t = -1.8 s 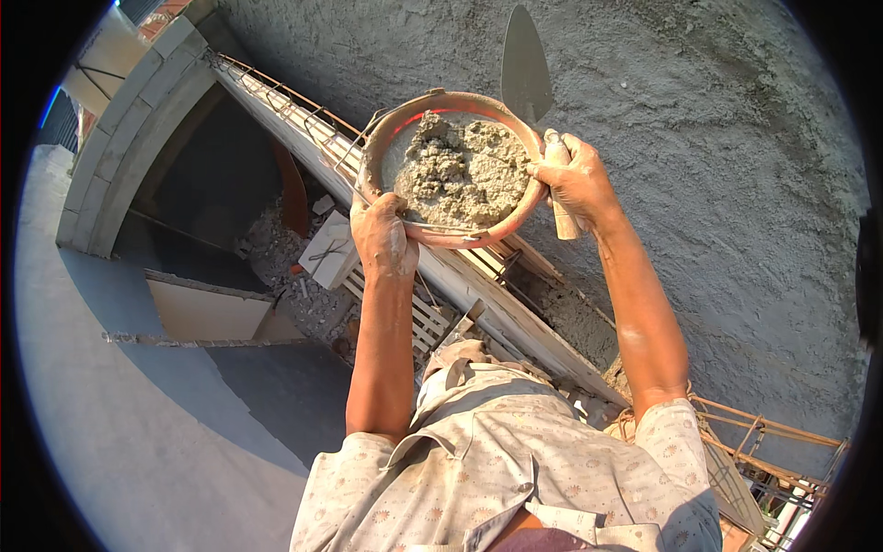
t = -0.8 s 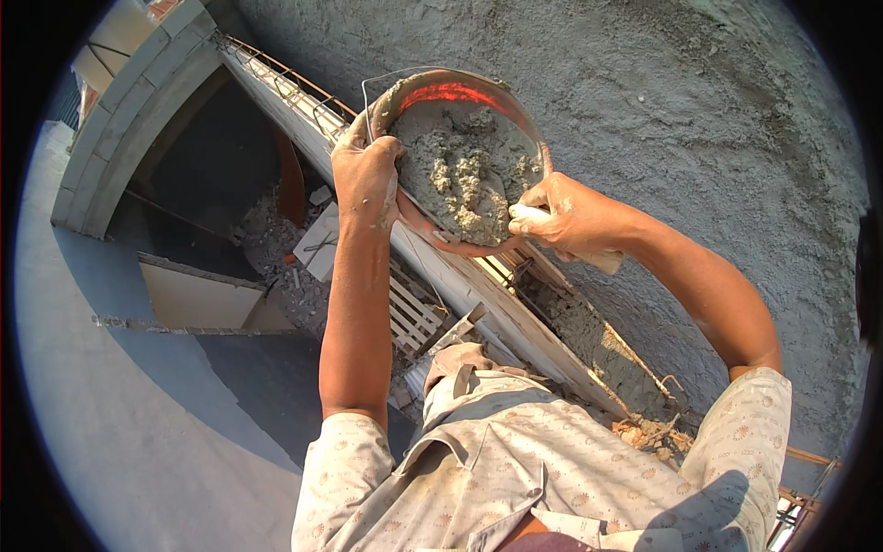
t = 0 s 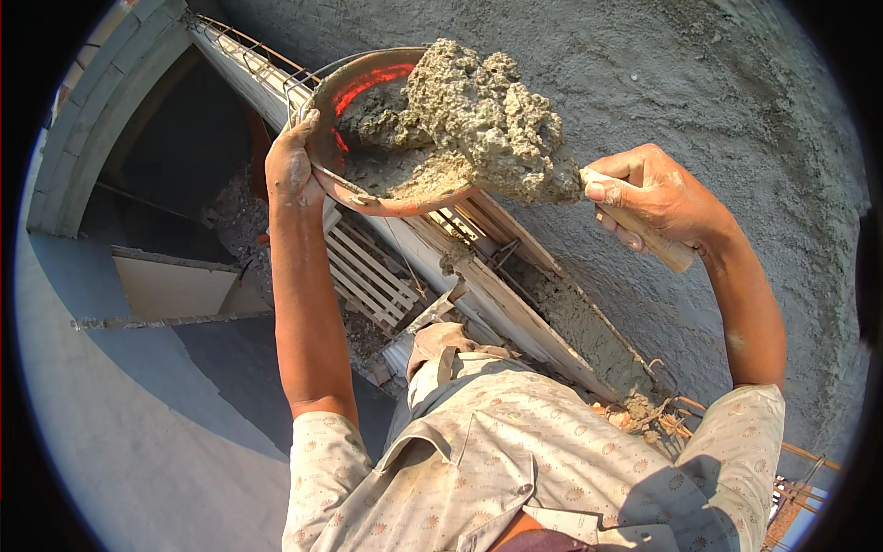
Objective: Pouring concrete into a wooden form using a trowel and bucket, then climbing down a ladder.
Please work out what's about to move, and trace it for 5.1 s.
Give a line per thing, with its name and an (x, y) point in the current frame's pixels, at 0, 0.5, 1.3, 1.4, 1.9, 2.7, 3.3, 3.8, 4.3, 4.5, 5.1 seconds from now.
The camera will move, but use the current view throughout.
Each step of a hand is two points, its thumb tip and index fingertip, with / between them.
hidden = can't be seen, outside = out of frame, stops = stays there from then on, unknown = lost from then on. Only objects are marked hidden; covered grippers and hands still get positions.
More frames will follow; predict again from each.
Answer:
orange plastic bucket with wire handle: (393, 131) (406, 145) (425, 147) (437, 143) (430, 131) (406, 140) (406, 136) (415, 143) (432, 143) (443, 127) (306, 102)
steel trowel with wooden handle: (552, 166) (599, 263) (549, 108) (520, 122) (488, 180) (623, 251) (559, 253) (622, 214) (483, 190) (484, 192) (579, 226)
left hand: (312, 115)/(322, 100) (309, 129)/(317, 113) (354, 155)/(347, 99) (373, 144)/(364, 83) (363, 101)/(360, 68) (323, 123)/(328, 104) (337, 166)/(350, 156) (365, 204)/(359, 181) (395, 204)/(369, 141) (387, 177)/(371, 122) (255, 155)/(251, 162)
right hand: (584, 190)/(596, 212) (620, 300)/(626, 303) (599, 178)/(599, 145) (566, 164)/(565, 147) (512, 188)/(523, 209) (645, 296)/(645, 306) (575, 315)/(579, 278) (631, 292)/(639, 253) (515, 219)/(507, 208) (499, 211)/(498, 226) (617, 267)/(603, 253)

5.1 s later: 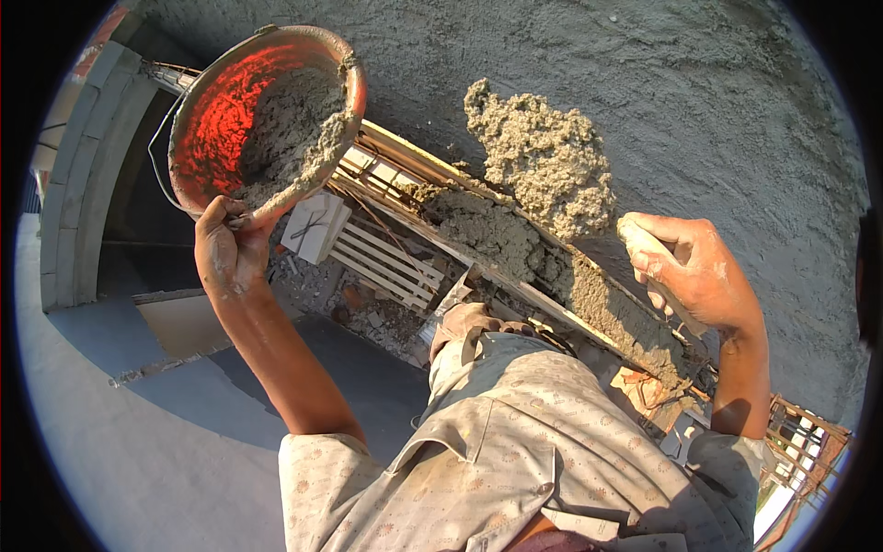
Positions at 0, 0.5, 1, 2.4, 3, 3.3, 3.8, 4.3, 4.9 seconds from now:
orange plastic bucket with wire handle: (268, 128) (245, 167) (345, 97) (340, 80) (334, 87) (337, 85) (336, 93) (349, 96) (392, 98)
steel trowel with wooden handle: (586, 204) (487, 128) (420, 79) (596, 270) (564, 257) (522, 178) (633, 276) (573, 197) (438, 166)
left hand: (231, 196)/(229, 205) (218, 247)/(208, 230) (307, 177)/(262, 104) (280, 126)/(279, 121) (280, 137)/(275, 130) (281, 141)/(275, 133) (277, 159)/(267, 133) (299, 164)/(265, 117) (329, 154)/(314, 81)
right hand: (634, 247)/(616, 229) (528, 209)/(522, 162) (511, 110)/(507, 81) (615, 325)/(618, 293) (574, 311)/(580, 281) (555, 234)/(547, 197) (645, 333)/(653, 307) (578, 280)/(593, 237) (490, 195)/(488, 183)

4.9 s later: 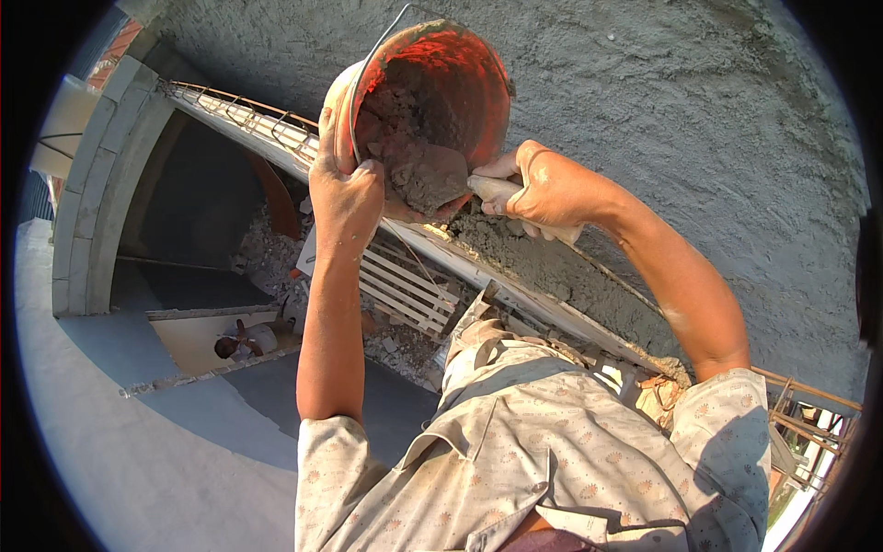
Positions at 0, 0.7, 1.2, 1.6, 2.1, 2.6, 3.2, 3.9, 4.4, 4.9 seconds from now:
orange plastic bucket with wire handle: (421, 121) (283, 139) (265, 195) (249, 169) (440, 77) (634, 190) (702, 288) (663, 540) outside outside
steel trowel with wooden handle: (462, 182) (475, 149) (460, 169) (590, 303) (656, 402) (644, 498) (648, 483) outside outside outside
left hand: (366, 170)/(350, 104) (268, 197)/(257, 192) (261, 255)/(254, 256) (231, 244)/(232, 240) (334, 140)/(346, 115) (584, 124)/(586, 119) (778, 233)/(770, 222) (730, 501)/(739, 493) outside outside
right hand: (509, 206)/(506, 197) (539, 186)/(512, 158) (513, 210)/(505, 197) (599, 357)/(601, 333) (630, 444)/(648, 424) (608, 550)/(627, 538) (626, 513)/(637, 499) outside outside outside

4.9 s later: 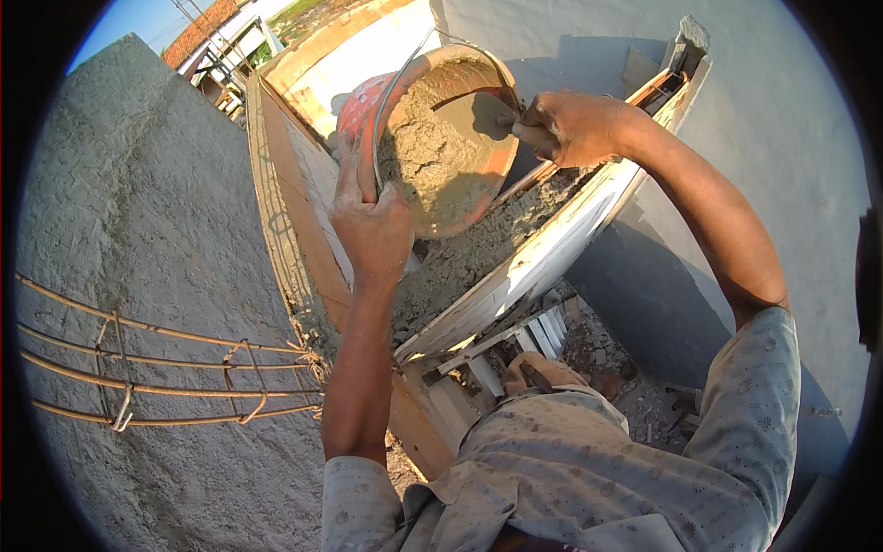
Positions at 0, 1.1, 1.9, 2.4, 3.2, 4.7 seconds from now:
orange plastic bucket with wire handle: (433, 141) (416, 172) (444, 148) (426, 166) (464, 140) (384, 173)
steel trowel with wooden handle: (497, 121) (560, 151) (469, 187) (561, 153) (496, 157) (633, 183)
left hand: (379, 180)/(359, 136) (380, 212)/(378, 208) (398, 189)/(385, 158) (388, 199)/(381, 191) (429, 194)/(422, 140) (351, 238)/(343, 224)
right hand: (543, 161)/(524, 131) (593, 204)/(571, 185) (508, 199)/(499, 203) (596, 194)/(572, 187) (532, 216)/(514, 179) (632, 222)/(630, 226)

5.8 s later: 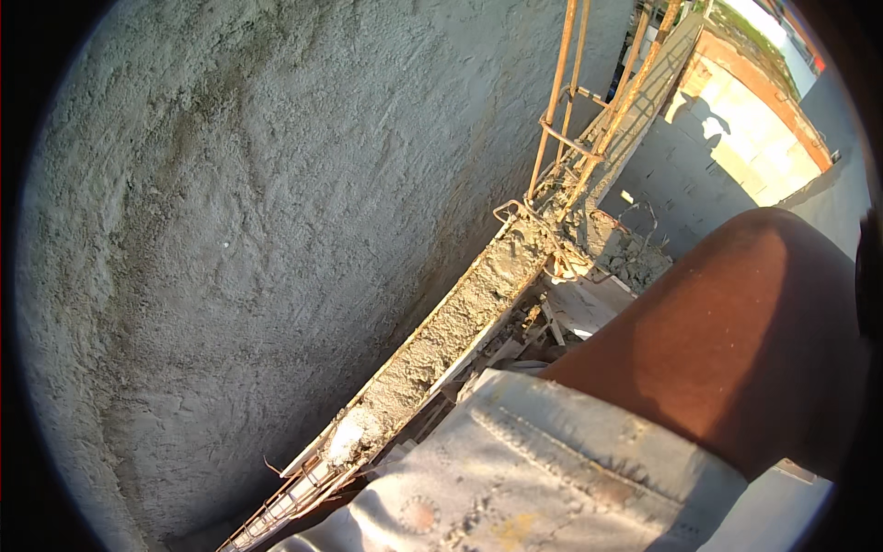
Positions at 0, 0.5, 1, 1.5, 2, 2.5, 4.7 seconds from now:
steel trowel with wooden handle: hidden (734, 289) (611, 187) (611, 155) (594, 173) (619, 157) hidden
right hand: (739, 377)/(747, 373) (718, 330)/(713, 329) (634, 190)/(635, 188) (632, 165)/(641, 180) (628, 168)/(632, 182) (638, 158)/(642, 163) (736, 339)/(749, 326)

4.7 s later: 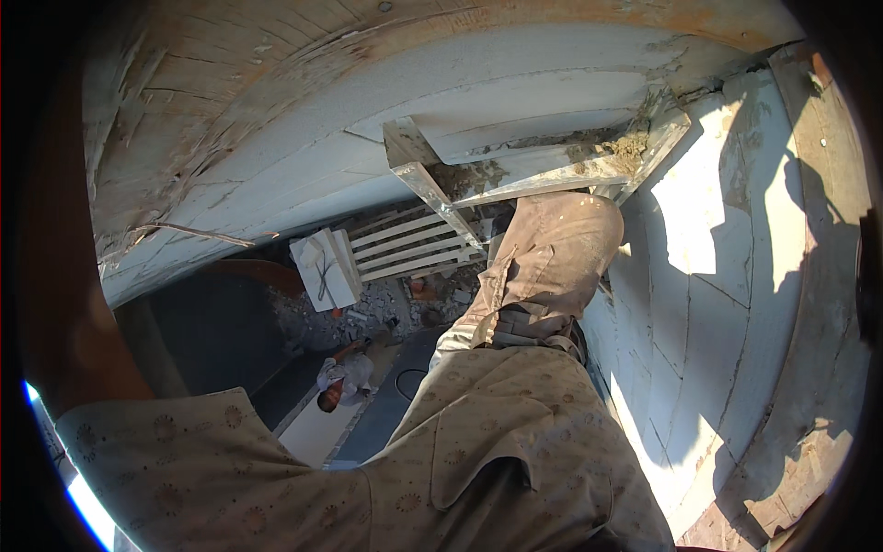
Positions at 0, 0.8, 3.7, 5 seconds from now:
steel trowel with wooden handle: hidden hidden (558, 211) (473, 431)
right hand: (792, 466)/(805, 466) (755, 445)/(766, 449) (538, 215)/(550, 210) (484, 402)/(486, 419)

